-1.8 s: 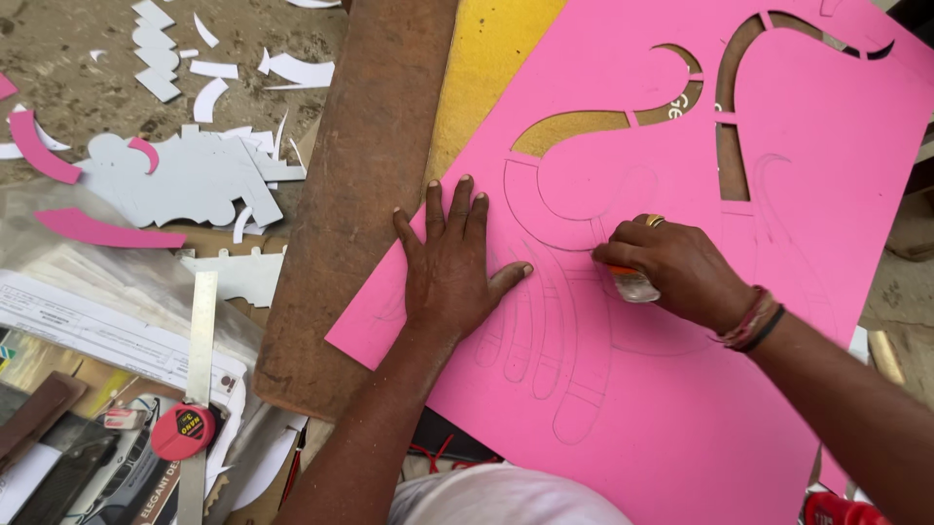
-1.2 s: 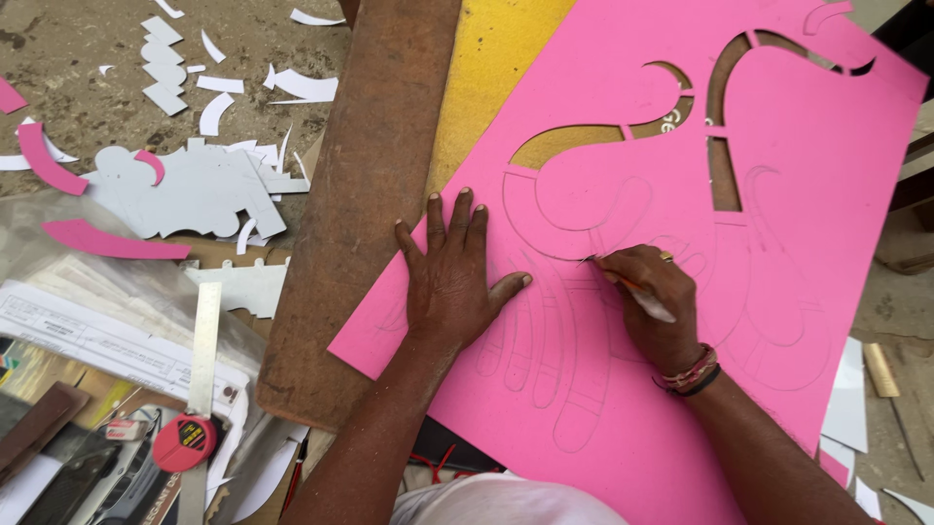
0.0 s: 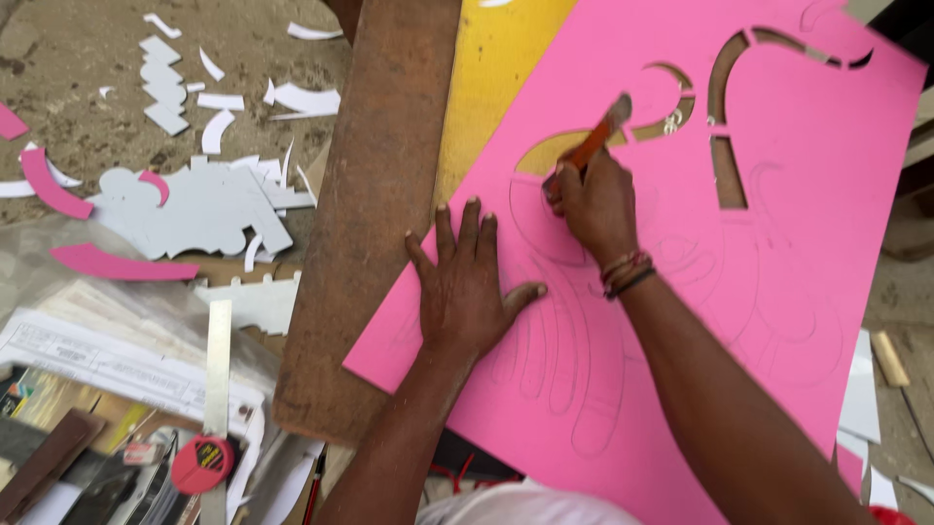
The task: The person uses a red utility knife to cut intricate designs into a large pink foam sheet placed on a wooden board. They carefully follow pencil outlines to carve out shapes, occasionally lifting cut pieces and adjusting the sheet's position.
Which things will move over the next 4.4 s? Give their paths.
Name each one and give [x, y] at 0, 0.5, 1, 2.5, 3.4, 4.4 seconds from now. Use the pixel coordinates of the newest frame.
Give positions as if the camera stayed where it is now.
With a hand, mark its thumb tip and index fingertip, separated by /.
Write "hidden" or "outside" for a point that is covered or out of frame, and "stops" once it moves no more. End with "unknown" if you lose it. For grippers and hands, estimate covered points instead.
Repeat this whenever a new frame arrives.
red utility knife: [590, 146] [573, 155] [576, 178] [582, 199] [597, 204] [667, 209]
right hand: [564, 160]/[560, 164] [558, 179]/[556, 185] [560, 207]/[560, 212] [581, 226]/[586, 227] [599, 228]/[589, 228] [634, 222]/[623, 229]

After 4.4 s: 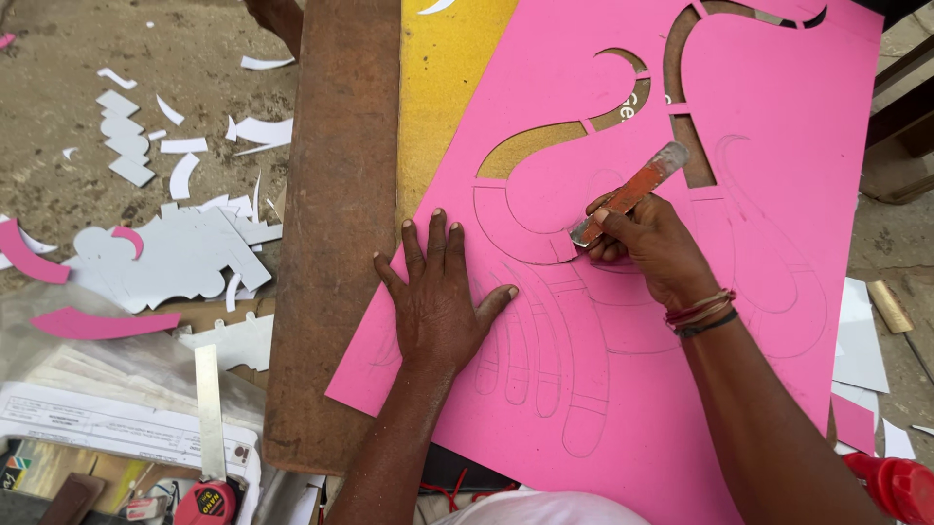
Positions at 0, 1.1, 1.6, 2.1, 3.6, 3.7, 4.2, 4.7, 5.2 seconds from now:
red utility knife: [629, 194] [623, 208] [626, 207] [631, 212] [547, 154] [542, 156] [520, 156] [520, 179] [537, 177]
left hand: [514, 292]/[449, 228] [532, 283]/[463, 218] [538, 288]/[531, 229] [532, 252]/[535, 233] [512, 271]/[461, 212] [513, 271]/[460, 211] [509, 278]/[458, 214] [510, 278]/[459, 214] [512, 283]/[443, 217]
right hand: [599, 211]/[590, 221] [593, 219]/[581, 226] [596, 222]/[585, 221] [596, 223]/[586, 219] [525, 163]/[519, 168] [521, 165]/[518, 165] [507, 180]/[506, 190] [516, 204]/[515, 212] [509, 193]/[504, 192]

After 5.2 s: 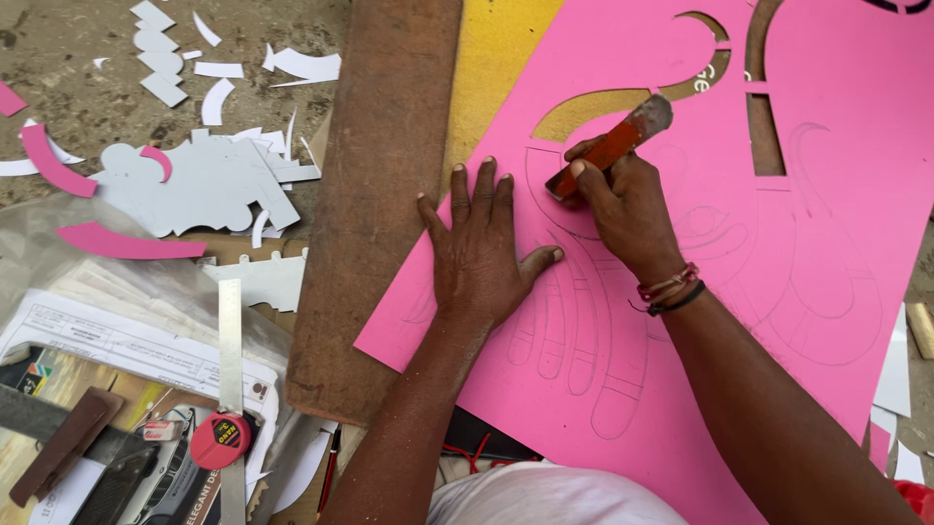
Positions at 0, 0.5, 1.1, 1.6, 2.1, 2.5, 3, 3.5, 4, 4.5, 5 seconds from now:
red utility knife: [610, 147] [584, 107] [554, 86] [551, 131] [566, 172] [575, 183] [588, 204] [605, 205] [613, 284] [676, 218] [702, 262]
curved pink foam cutout: [552, 201] [552, 201] [552, 201] [552, 201] [552, 201] [552, 201] [552, 201] [552, 201] [552, 201] [575, 163] [593, 105]
left hand: [564, 257]/[500, 179] [559, 255]/[496, 180] [556, 259]/[497, 183] [554, 257]/[498, 181] [556, 259]/[497, 179] [556, 255]/[495, 179] [555, 258]/[496, 179] [556, 256]/[496, 179] [554, 254]/[495, 178] [542, 228]/[507, 157] [557, 134]/[540, 120]
right hand: [578, 161]/[570, 160] [554, 117]/[545, 128] [537, 119]/[534, 129] [537, 160]/[541, 176] [556, 202]/[566, 213] [568, 215]/[581, 219] [583, 227]/[584, 223] [602, 232]/[591, 224] [616, 268]/[593, 251] [636, 190]/[637, 178] [674, 250]/[659, 241]

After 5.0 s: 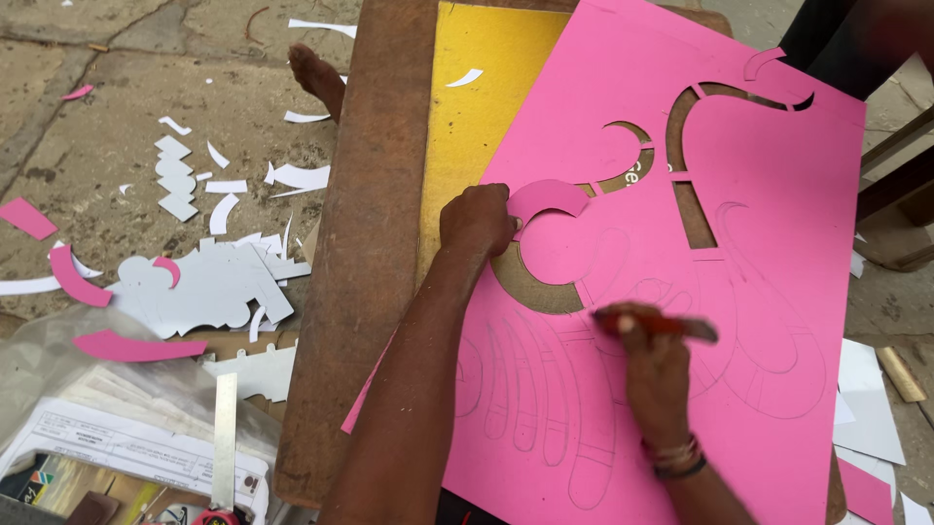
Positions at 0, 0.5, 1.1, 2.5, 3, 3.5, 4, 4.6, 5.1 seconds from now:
red utility knife: [655, 324] [636, 351] [684, 368] [666, 384] [693, 381] [833, 411] [831, 396] [843, 364] [812, 356]
large pink foam sheet: [649, 289] [649, 289] [649, 289] [649, 289] [649, 289] [642, 272] [634, 279] [625, 272] [628, 256]
curved pink foam cutout: [547, 195] [356, 176] outside stops
left hand: [518, 223]/[504, 212] [364, 212]/[321, 183] [577, 349]/[569, 285] [526, 230]/[508, 178] [478, 258]/[449, 204] [417, 345]/[384, 318] [558, 375]/[538, 301] [481, 456]/[482, 416] [400, 394]/[358, 328]
right hand: [628, 315]/[616, 307] [605, 346]/[593, 334] [656, 359]/[640, 354] [635, 378]/[619, 366] [667, 374]/[648, 366] [807, 399]/[797, 393] [799, 381]/[786, 376] [814, 358]/[796, 350] [788, 353]/[760, 349]

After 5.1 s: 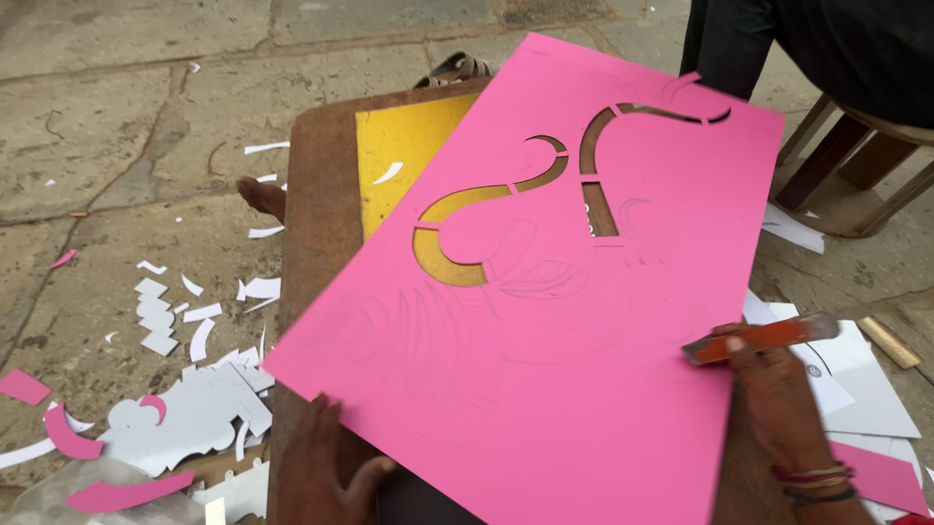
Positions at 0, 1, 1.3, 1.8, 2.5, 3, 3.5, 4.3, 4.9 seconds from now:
red utility knife: [759, 338] [696, 355] [626, 400] [643, 435] [705, 367] [903, 360] [923, 407] [861, 378] [806, 352]
large pink foam sheet: [562, 284] [543, 265] [520, 269] [536, 343] [544, 363] [549, 355] [539, 353] [530, 351] [502, 336]
left hand: [382, 467]/[329, 408] [375, 417]/[348, 401] [320, 392]/[290, 357] [274, 386]/[250, 348] [301, 357]/[258, 332] [278, 414]/[246, 403] [261, 370]/[230, 354] [299, 341]/[269, 314] [342, 356]/[314, 329]
right hand: [734, 341]/[714, 343] [665, 347]/[652, 341] [595, 398]/[580, 392] [612, 427]/[598, 426] [684, 375]/[668, 374] [905, 345]/[888, 342] [929, 390]/[909, 392] unknown

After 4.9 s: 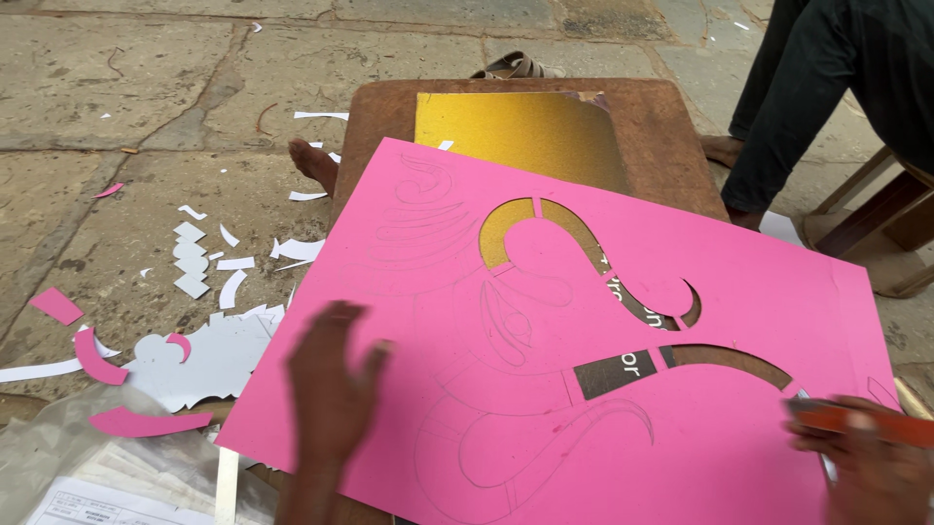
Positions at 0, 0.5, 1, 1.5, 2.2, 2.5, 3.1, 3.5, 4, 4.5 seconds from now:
red utility knife: [861, 420] [706, 346] [606, 247] [529, 236] [596, 267] [545, 236] [524, 228] [522, 225] [510, 227] [500, 228]
left hand: [394, 349]/[370, 318] [545, 361]/[515, 313] [545, 358]/[514, 311] [539, 354]/[498, 310] [362, 322]/[360, 322] [430, 343]/[406, 314] [560, 360]/[516, 307] unknown
right hand: [857, 422]/[836, 414] [670, 341]/[661, 330] [575, 249]/[564, 245] [513, 245]/[513, 243] [574, 271]/[560, 273] [532, 246]/[525, 244] [509, 241]/[511, 242] [508, 239]/[508, 239] [500, 239]/[499, 242] [496, 245]/[501, 253]

